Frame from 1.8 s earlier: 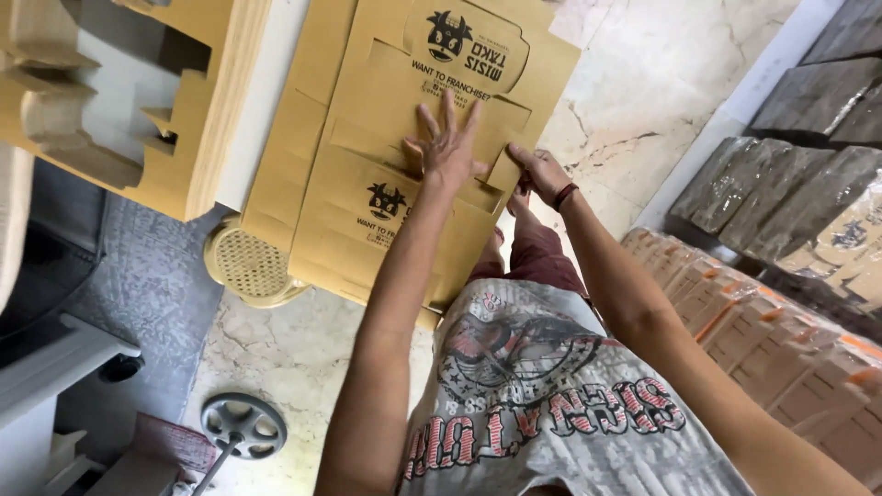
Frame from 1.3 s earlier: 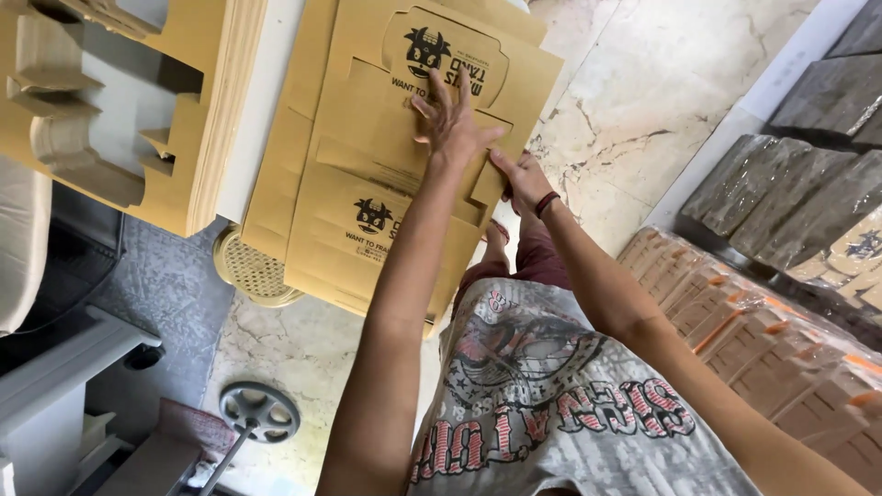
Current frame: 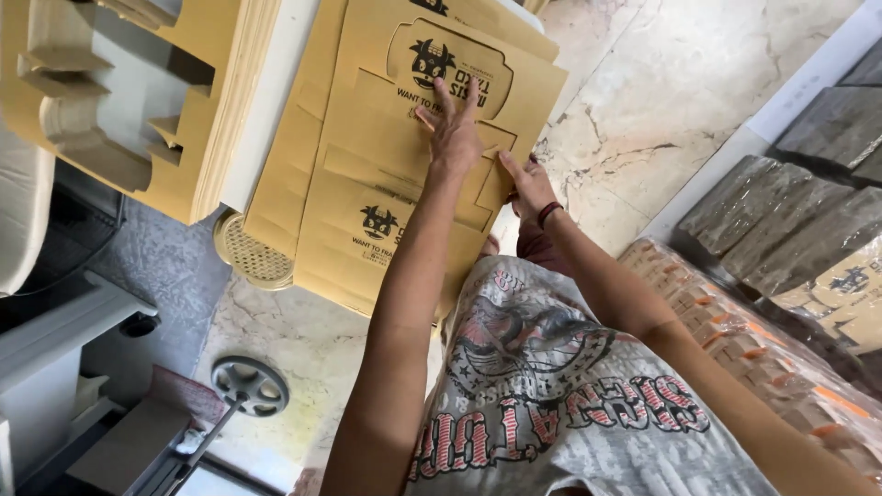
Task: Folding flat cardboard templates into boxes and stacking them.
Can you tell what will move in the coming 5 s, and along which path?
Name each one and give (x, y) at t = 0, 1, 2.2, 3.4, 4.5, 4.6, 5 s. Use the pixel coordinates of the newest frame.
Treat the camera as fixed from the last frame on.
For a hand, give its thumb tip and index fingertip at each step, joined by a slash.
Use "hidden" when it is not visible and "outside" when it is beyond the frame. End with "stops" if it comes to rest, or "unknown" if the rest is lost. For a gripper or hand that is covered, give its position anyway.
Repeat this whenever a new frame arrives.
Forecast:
large die-cut cardboard sheet with outer frame: (418, 163) (382, 210) (376, 230) (388, 206) (388, 209) (385, 209) (391, 199)
left hand: (450, 144)/(467, 77) (342, 267)/(308, 231) (394, 313)/(402, 268) (433, 274)/(400, 223) (392, 263)/(412, 220) (391, 266)/(418, 224) (399, 265)/(418, 234)
right hand: (501, 153)/(503, 165) (405, 331)/(417, 338) (394, 362)/(396, 373) (429, 291)/(442, 305) (421, 291)/(432, 277) (419, 295)/(418, 290) (428, 245)/(431, 253)

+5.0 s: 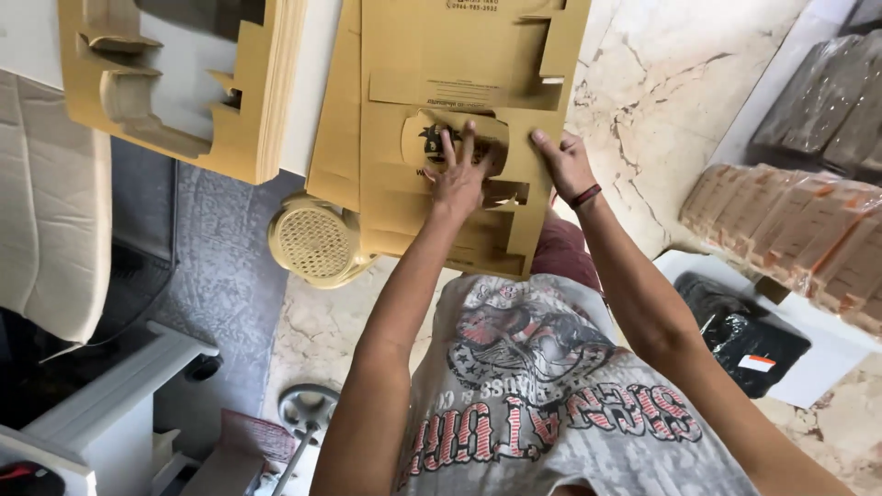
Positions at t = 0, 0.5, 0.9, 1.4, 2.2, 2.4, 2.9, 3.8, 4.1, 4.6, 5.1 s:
large die-cut cardboard sheet with outer frame: (464, 106) (462, 107) (492, 122) (522, 149) (602, 98) (603, 63) (556, 71) (465, 88) (451, 74) (445, 74) (454, 68)
left hand: (479, 195)/(495, 152) (408, 145)/(375, 113) (415, 162)/(400, 154) (485, 204)/(488, 203) (532, 163)/(546, 150) (555, 138)/(547, 131) (534, 187)/(532, 178) (569, 83)/(590, 82) outside/(604, 16) outside outside
right hand: (521, 135)/(523, 149) (526, 200)/(541, 197) (555, 265)/(556, 253) (703, 214)/(695, 198) outside outside outside outside outside outside outside

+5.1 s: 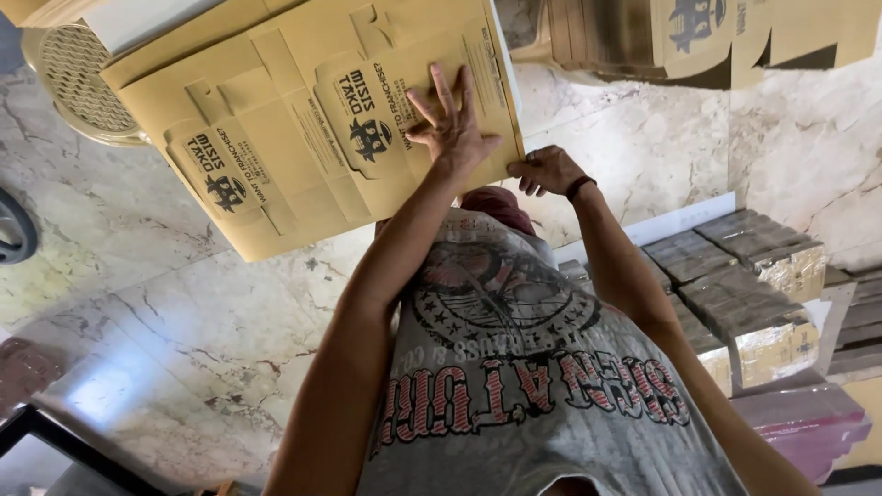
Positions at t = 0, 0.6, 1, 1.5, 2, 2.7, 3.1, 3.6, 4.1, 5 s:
large die-cut cardboard sheet with outer frame: (324, 127) (318, 133) (338, 139) (344, 128) (341, 121) (339, 130) (337, 103) (337, 136) (324, 137) (302, 138)
flat printed cardboard box template: hidden hidden hidden hidden hidden hidden (446, 80) (433, 88) (422, 88) (436, 60)
left hand: (500, 143)/(462, 68) (443, 136)/(460, 79) (426, 182)/(464, 121) (401, 138)/(464, 124) (389, 133)/(450, 126) (367, 133)/(436, 124) (389, 144)/(429, 124) (505, 173)/(507, 155) (500, 181)/(485, 178) (457, 185)/(446, 172)
right hand: (506, 171)/(514, 184) (521, 162)/(515, 176) (441, 197)/(441, 190) (438, 176)/(444, 172) (428, 171)/(437, 172) (419, 173)/(433, 182) (530, 146)/(521, 154) (552, 108)/(536, 128) (505, 111)/(506, 118) (512, 111)/(529, 118)

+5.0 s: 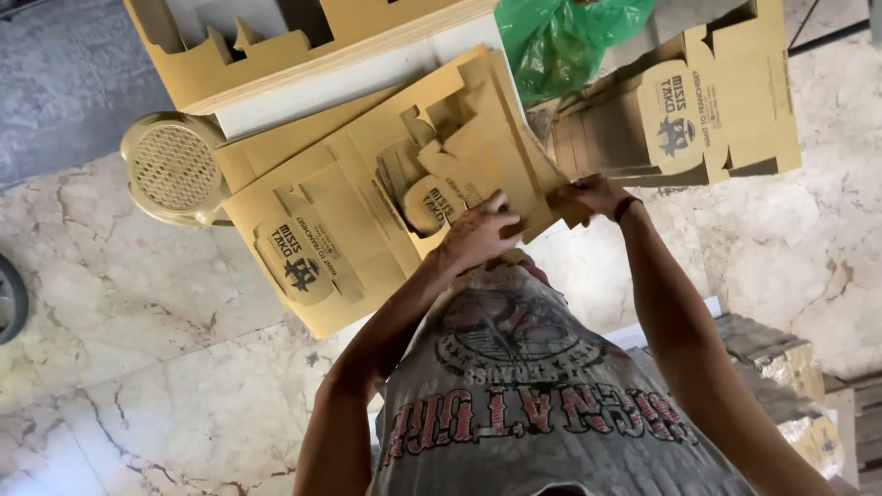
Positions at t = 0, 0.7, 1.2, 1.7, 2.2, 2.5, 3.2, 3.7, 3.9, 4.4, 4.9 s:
large die-cut cardboard sheet with outer frame: (379, 207) (384, 197) (385, 190) (385, 190) (385, 190) (385, 190) (390, 197) (407, 182) (400, 184) (399, 181) (408, 193)
flat printed cardboard box template: (489, 158) (751, 116) (771, 80) (732, 94) (715, 96) (697, 127) stops
left hand: (523, 237)/(513, 227) (588, 207)/(562, 163) (677, 90)/(657, 50) (667, 105)/(660, 41) (667, 97)/(655, 62) (614, 169)/(606, 160) (300, 308)/(299, 307) (358, 299)/(364, 318) (384, 239)/(359, 228) (397, 240)/(359, 197) (423, 257)/(391, 204)
right hand: (556, 192)/(566, 199) (811, 150)/(829, 174) (869, 121)/(865, 130) (769, 161)/(803, 119) (761, 158)/(798, 111) (838, 128)/(864, 113) (450, 250)/(443, 259) (435, 249)/(436, 248) (435, 237)/(431, 239) (418, 245)/(434, 271) (430, 266)/(427, 270)

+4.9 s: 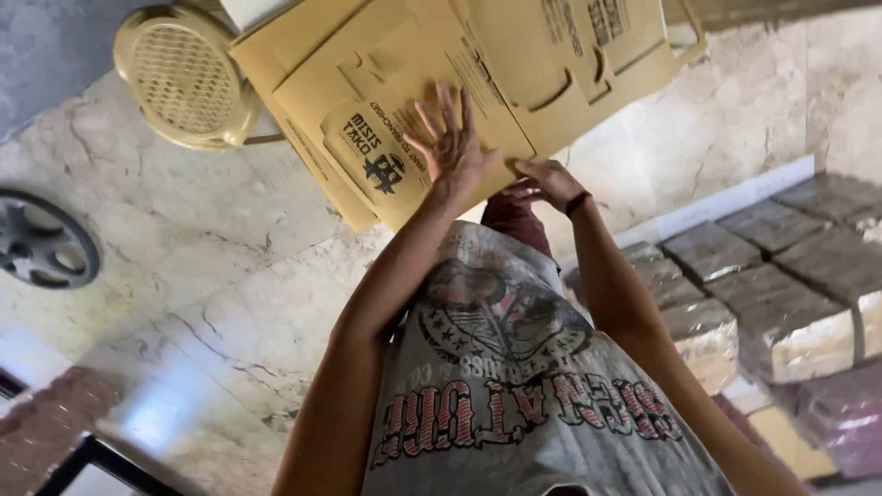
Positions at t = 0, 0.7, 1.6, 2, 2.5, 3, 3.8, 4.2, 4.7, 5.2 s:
large die-cut cardboard sheet with outer frame: (475, 69) (482, 90) (492, 87) (490, 91) (485, 79) (478, 65) (471, 53) (464, 62) (504, 26) (520, 11)
flat printed cardboard box template: hidden hidden hidden (424, 123) (411, 106) (413, 101) (409, 106) (410, 112) (416, 101) (416, 101)
left hand: (504, 152)/(461, 88) (461, 155)/(478, 88) (449, 175)/(474, 113) (423, 173)/(467, 126) (405, 165)/(456, 125) (417, 156)/(457, 125) (375, 196)/(363, 217) (389, 200)/(384, 217) (298, 163)/(288, 166) (327, 161)/(319, 153)
right hand: (517, 163)/(508, 167) (503, 172)/(492, 173) (478, 193)/(467, 191) (452, 195)/(468, 214) (438, 183)/(439, 180) (424, 180)/(438, 181) (680, 4)/outside outside outside outside

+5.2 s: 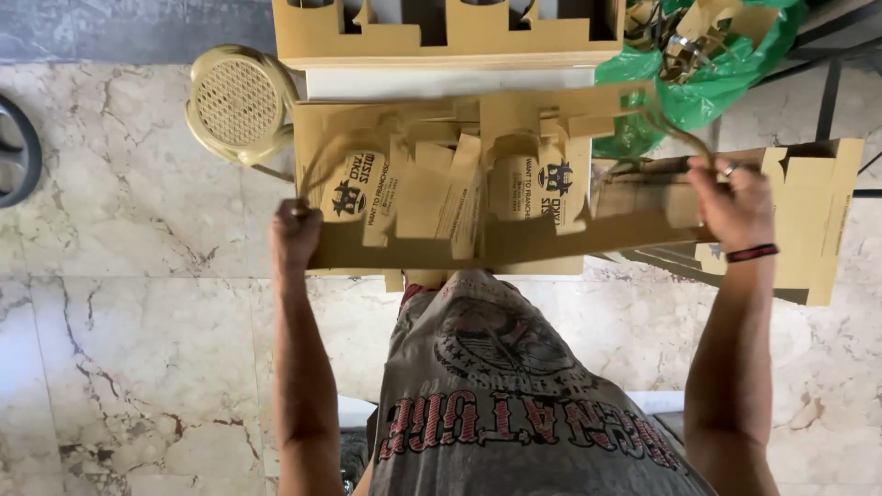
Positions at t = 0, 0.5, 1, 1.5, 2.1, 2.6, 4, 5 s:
large die-cut cardboard sheet with outer frame: (489, 186) (531, 146) (519, 189) (482, 4) outside outside (448, 63) (448, 63)
flat printed cardboard box template: (407, 204) (407, 204) (407, 204) (407, 204) (407, 204) (407, 204) (417, 208) (431, 232)
left hand: (312, 212)/(310, 204) (286, 102)/(271, 89) (282, 155)/(265, 137) outside outside (314, 64)/outside (350, 233)/(338, 215) (415, 175)/(422, 161)
right hand: (696, 169)/(692, 166) (828, 88)/(826, 76) (832, 163)/(823, 152) outside outside (571, 64)/(577, 16) (447, 218)/(473, 177) (433, 279)/(433, 298)

